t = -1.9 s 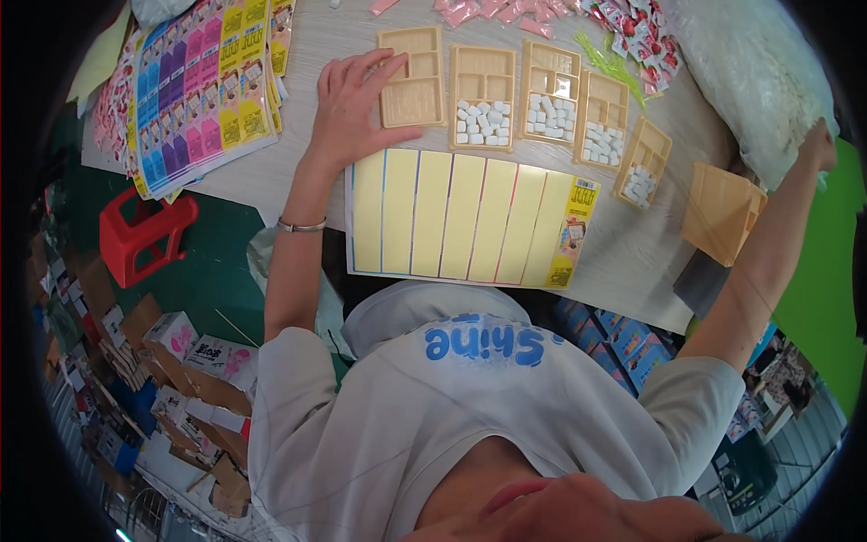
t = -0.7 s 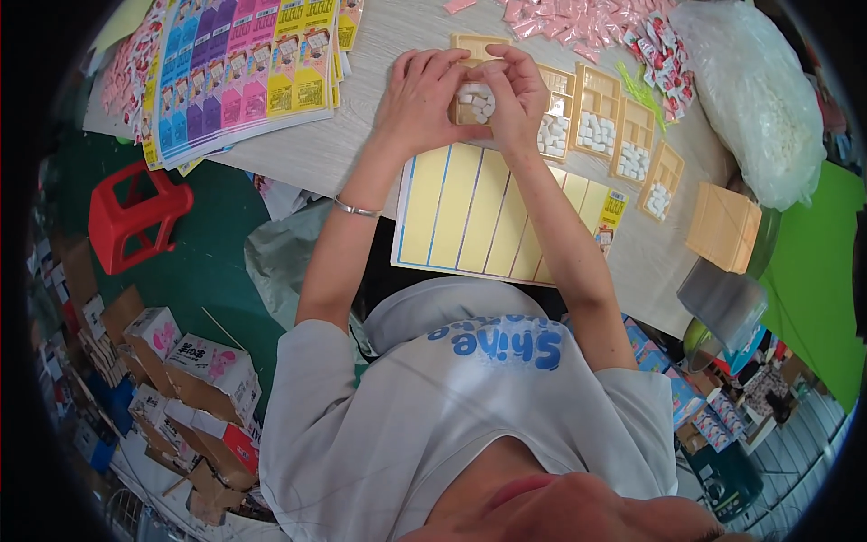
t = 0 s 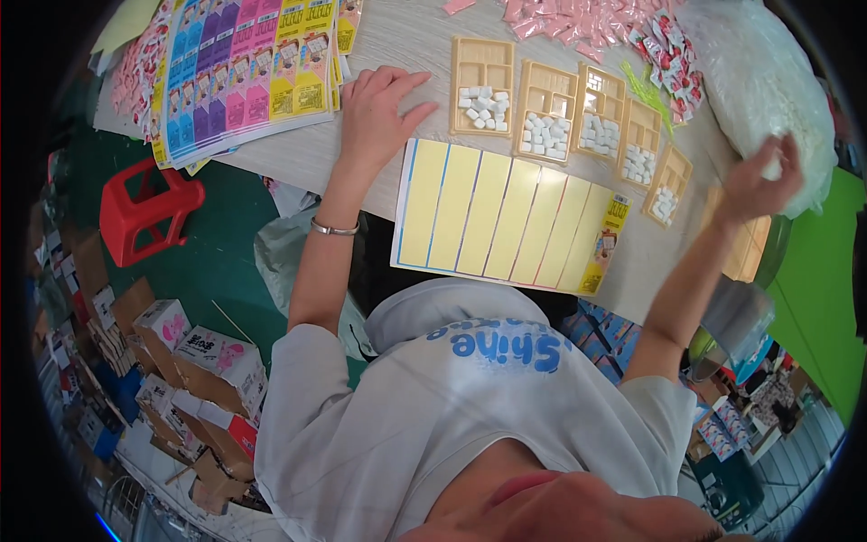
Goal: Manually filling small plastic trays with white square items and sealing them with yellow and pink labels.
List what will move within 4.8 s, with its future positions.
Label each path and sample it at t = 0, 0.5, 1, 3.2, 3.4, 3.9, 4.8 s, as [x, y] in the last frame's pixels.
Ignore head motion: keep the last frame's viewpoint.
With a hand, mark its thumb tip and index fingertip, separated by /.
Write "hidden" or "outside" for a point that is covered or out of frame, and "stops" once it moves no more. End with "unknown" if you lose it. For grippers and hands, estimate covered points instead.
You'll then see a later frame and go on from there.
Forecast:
tan plastic tray: [482, 87] [482, 87] [482, 87] [471, 73] [473, 78] [466, 82] [466, 82]
few white square candies: hidden [793, 128] [827, 180] [618, 199] [604, 232] [525, 178] [498, 142]
left hand: [428, 101]/[425, 79] [473, 93]/[471, 84] [484, 98]/[488, 87] [515, 172]/[508, 105] [515, 197]/[508, 126] [495, 188]/[488, 131] [503, 163]/[503, 98]
right hand: [766, 129]/[782, 131] [788, 123]/[794, 119] [830, 167]/[832, 165] [627, 178]/[619, 160] [628, 212]/[615, 219] [527, 183]/[528, 169] [500, 139]/[502, 131]

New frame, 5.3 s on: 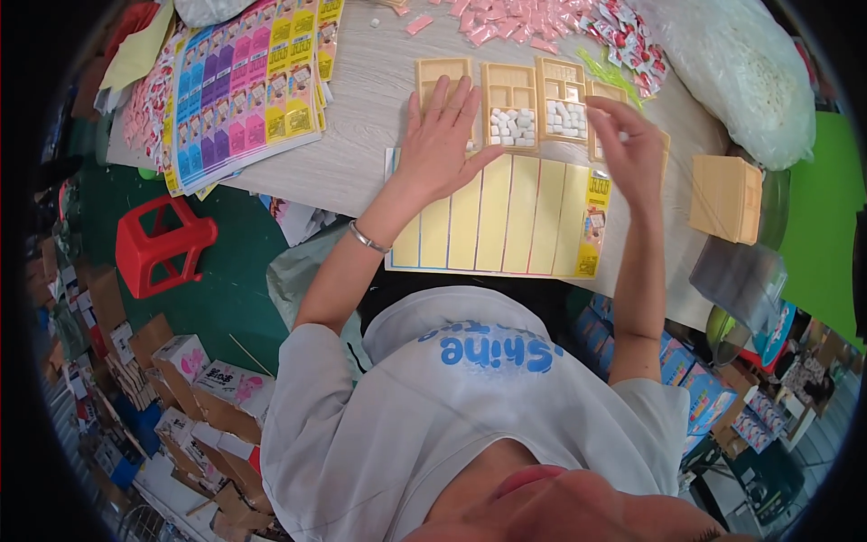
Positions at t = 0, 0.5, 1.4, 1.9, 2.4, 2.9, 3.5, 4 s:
left hand: [493, 157]/[473, 88] [493, 125]/[467, 61] [451, 130]/[463, 86] [417, 111]/[419, 73] [432, 105]/[443, 73] [458, 109]/[461, 70] [495, 102]/[510, 59] [538, 95]/[549, 59]
right hand: [586, 113]/[583, 100] [793, 116]/[784, 102] [465, 145]/[477, 141] [456, 141]/[465, 140] [447, 125]/[446, 120] [485, 115]/[483, 102] [563, 53]/[564, 40] [629, 49]/[630, 51]

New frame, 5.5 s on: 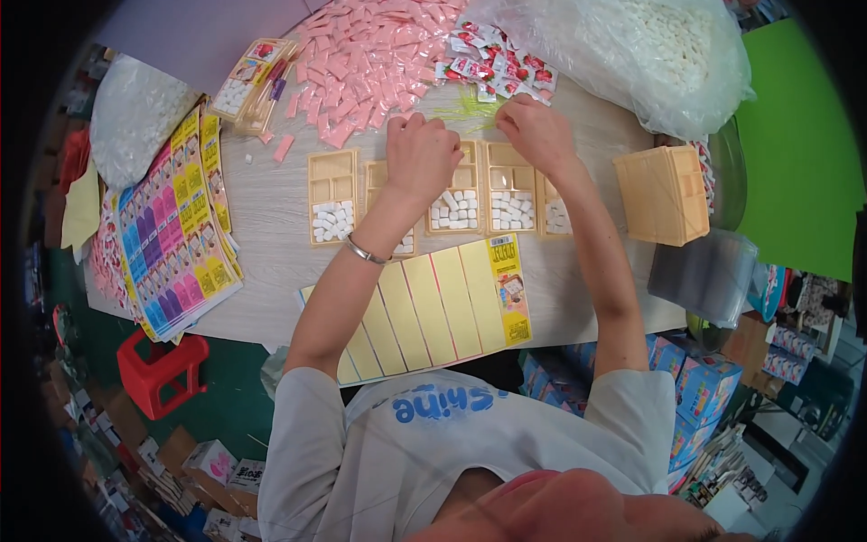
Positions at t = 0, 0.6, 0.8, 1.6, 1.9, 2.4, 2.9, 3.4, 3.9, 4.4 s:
pink packet: hidden hidden hidden hidden hidden hidden [319, 169] [365, 148] [366, 162] [308, 209]
left hand: [454, 153]/[449, 151] [475, 189]/[476, 182] [423, 193]/[423, 184] [297, 237]/[292, 209] [281, 232]/[277, 209] [282, 240]/[280, 219] [276, 243]/[264, 217] [300, 251]/[296, 247] [335, 287]/[308, 240] [293, 240]/[290, 223]
right hand: [502, 120]/[504, 118] [564, 156]/[564, 149] [554, 133]/[557, 128] [372, 202]/[373, 198] [430, 124]/[436, 118] [478, 111]/[483, 115] [286, 220]/[279, 216] [372, 145]/[377, 140] [368, 157]/[377, 152] [337, 154]/[342, 154]

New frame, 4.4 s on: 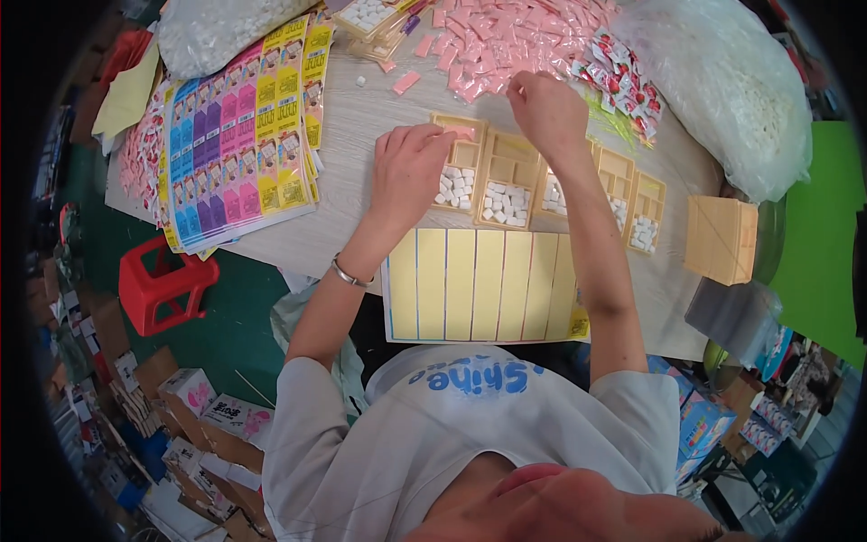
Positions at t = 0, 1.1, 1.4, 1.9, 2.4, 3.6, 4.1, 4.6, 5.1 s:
pink packet: [516, 88] [520, 135] stops
pink packet: [405, 83] [423, 67] [459, 72] [611, 137] [638, 138] [638, 138] [638, 138] [638, 138] hidden
pink packet: hidden [539, 72] [593, 135] [655, 160] stops
pink packet: hidden hidden hidden [651, 134] [650, 124] [681, 176] [683, 183] hidden hidden
strawberry sachet: hidden hidden hidden hidden hidden hidden [667, 114] [675, 163] [679, 179]
strawberry sachet: hidden hidden hidden hidden hidden hidden [665, 99] [667, 91] [667, 164]
left hand: [448, 155]/[450, 138] [430, 70]/[421, 69] [461, 79]/[458, 71] [610, 136]/[609, 129] [633, 124]/[627, 114] [657, 204]/[658, 157] [656, 100]/[656, 87] [655, 86]/[655, 82] [652, 156]/[643, 152]
right hand: [515, 93]/[517, 95] [551, 74]/[557, 73] [601, 137]/[610, 138] [663, 161]/[654, 158] [660, 127]/[664, 126] [684, 175]/[687, 171] [679, 121]/[684, 118] [693, 171]/[695, 167] [697, 196]/[694, 188]

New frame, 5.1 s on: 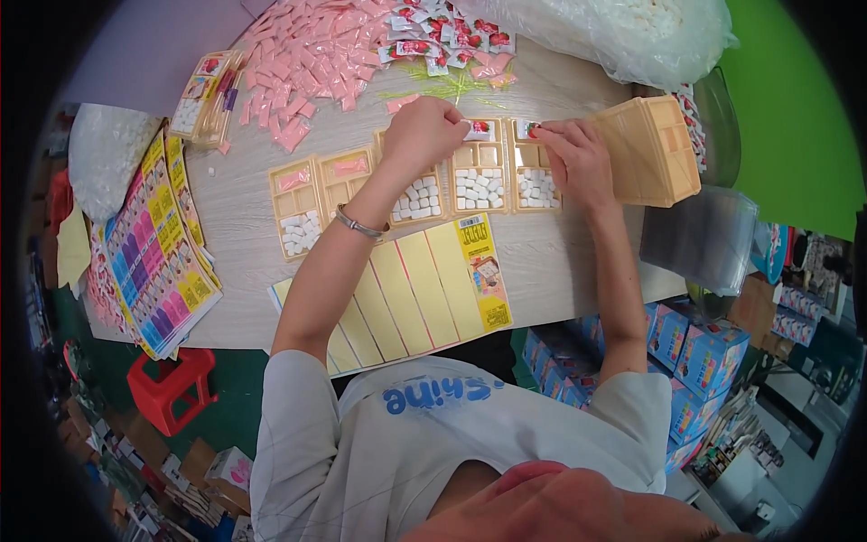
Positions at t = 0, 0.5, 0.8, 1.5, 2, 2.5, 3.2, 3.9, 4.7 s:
strawberry sachet: [475, 130] [479, 138] [474, 123] [492, 135] [496, 133] [477, 169] [471, 139] [476, 131] [476, 131]
strawberry sachet: hidden hidden hidden hidden hidden hidden hidden [318, 155] [293, 182]
strawberry sachet: hidden hidden hidden hidden hidden hidden hidden [463, 72] [348, 176]
left hand: [461, 130]/[454, 130] [476, 129]/[473, 123] [478, 125]/[477, 110] [418, 148]/[423, 142] [398, 164]/[412, 142] [463, 204]/[442, 186] [391, 107]/[388, 98] [282, 172]/[282, 159] [314, 246]/[285, 198]
right hand: [551, 142]/[539, 134] [512, 52]/[519, 49] [506, 39]/[521, 38] [491, 136]/[491, 124] [487, 139]/[480, 127] [478, 175]/[471, 133] [490, 136]/[492, 133] [426, 89]/[433, 79] [327, 207]/[319, 199]

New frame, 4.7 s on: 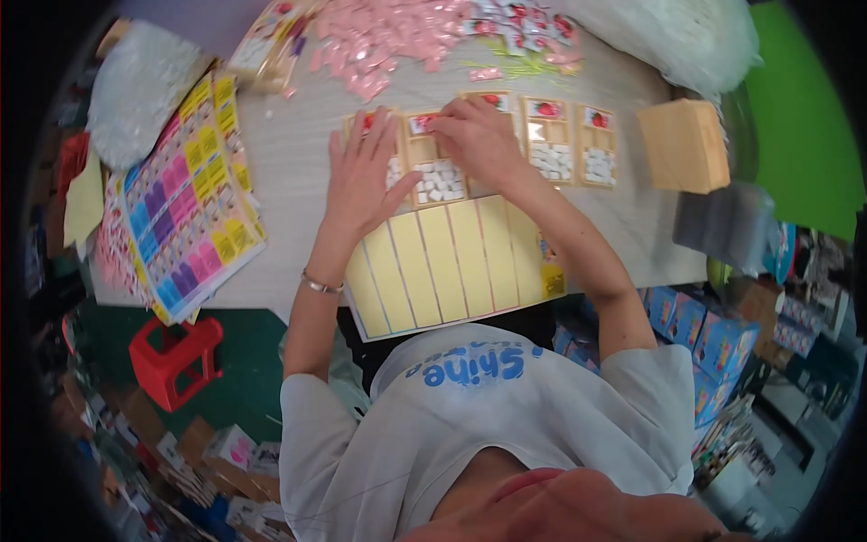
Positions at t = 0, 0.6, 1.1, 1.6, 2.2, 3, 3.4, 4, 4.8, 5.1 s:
tan plastic tray: [596, 146] [596, 146] [596, 146] [596, 146] [596, 146] [604, 138] [640, 154] stops
stack of tan trays: [683, 145] [691, 127] [691, 134] stops
clear plastic lid: hidden hidden [755, 204] [765, 225] [602, 142] [597, 137] [636, 152] stops
clear plastic lid: hidden hidden hidden hidden hidden hidden [776, 226] [760, 231] [587, 132] [579, 133]
strawberry sachet: [597, 119] [597, 119] [597, 119] [597, 119] [597, 119] [600, 109] [637, 129] stops
strawberry sachet: [370, 122] [387, 107] stops
strawberry sachet: [427, 123] [436, 117] [444, 111] stops
yellow label backing sheet: [454, 264] [454, 264] [463, 239] [457, 246] [453, 255] stops
left hand: [417, 173]/[392, 120] [517, 158]/[511, 97] [552, 277]/[568, 230] [546, 304]/[570, 260] [630, 150]/[621, 129] [671, 166]/[664, 122] [703, 202]/[703, 158] [619, 243]/[619, 219] [590, 136]/[593, 104] [618, 150]/[608, 110]
right hand: [440, 134]/[434, 125] [726, 141]/[730, 138] [771, 214]/[768, 219] [793, 246]/[789, 246] [648, 147]/[648, 154] [779, 214]/[781, 214] [776, 222]/[773, 220] [783, 238]/[786, 239] [602, 139]/[611, 134] [678, 168]/[681, 158]

